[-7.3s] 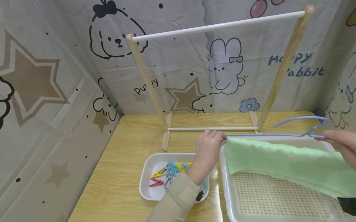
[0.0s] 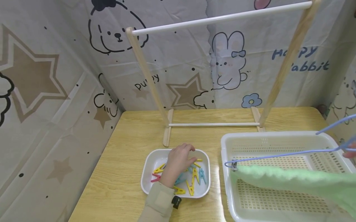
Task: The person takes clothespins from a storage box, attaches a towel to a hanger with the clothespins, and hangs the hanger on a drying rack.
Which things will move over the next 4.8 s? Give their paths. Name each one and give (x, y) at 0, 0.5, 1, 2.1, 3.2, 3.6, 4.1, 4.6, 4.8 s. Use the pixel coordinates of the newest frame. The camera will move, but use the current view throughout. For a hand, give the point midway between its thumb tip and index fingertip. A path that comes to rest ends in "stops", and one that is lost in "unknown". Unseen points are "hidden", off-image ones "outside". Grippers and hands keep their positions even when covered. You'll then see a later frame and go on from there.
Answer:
blue wire hanger: hidden hidden hidden (303, 133) (296, 130) (292, 127) (286, 124) (280, 127) (278, 129)
left hand: (191, 153) (187, 155) (183, 157) (187, 161) (192, 165) stops

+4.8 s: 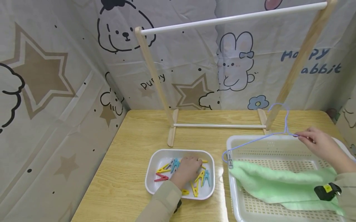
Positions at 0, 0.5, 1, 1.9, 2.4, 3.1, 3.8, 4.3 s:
blue wire hanger: (286, 133) (283, 137) stops
left hand: (196, 166) (195, 165) (189, 164) (177, 162) (160, 165) (149, 172) (145, 177) (145, 179)
right hand: (289, 135) (286, 140) (286, 142) (287, 142) (287, 142) (289, 143) (289, 142) (291, 138)

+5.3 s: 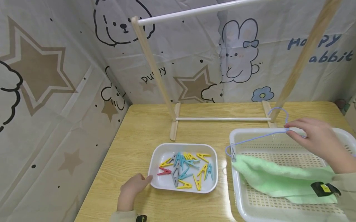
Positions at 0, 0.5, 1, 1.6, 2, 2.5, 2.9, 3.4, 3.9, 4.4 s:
right hand: (276, 128) (255, 134) (239, 139) (223, 145) (219, 147) (214, 150) (210, 153) (205, 155) (201, 156) (197, 158)

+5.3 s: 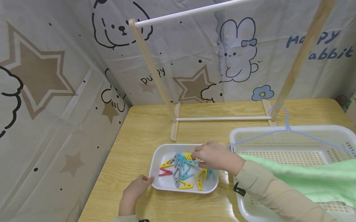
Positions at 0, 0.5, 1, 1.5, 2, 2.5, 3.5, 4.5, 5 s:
right hand: (192, 161) (190, 162) (186, 165) (186, 165) (186, 166) (191, 171) (197, 172) stops

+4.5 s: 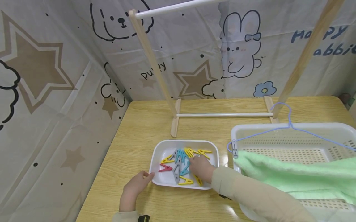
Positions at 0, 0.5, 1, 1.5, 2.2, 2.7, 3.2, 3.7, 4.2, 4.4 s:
right hand: (194, 167) (196, 168) (195, 168) (193, 167) (192, 166) (188, 165) (185, 163) (185, 159) (188, 154) (189, 153)

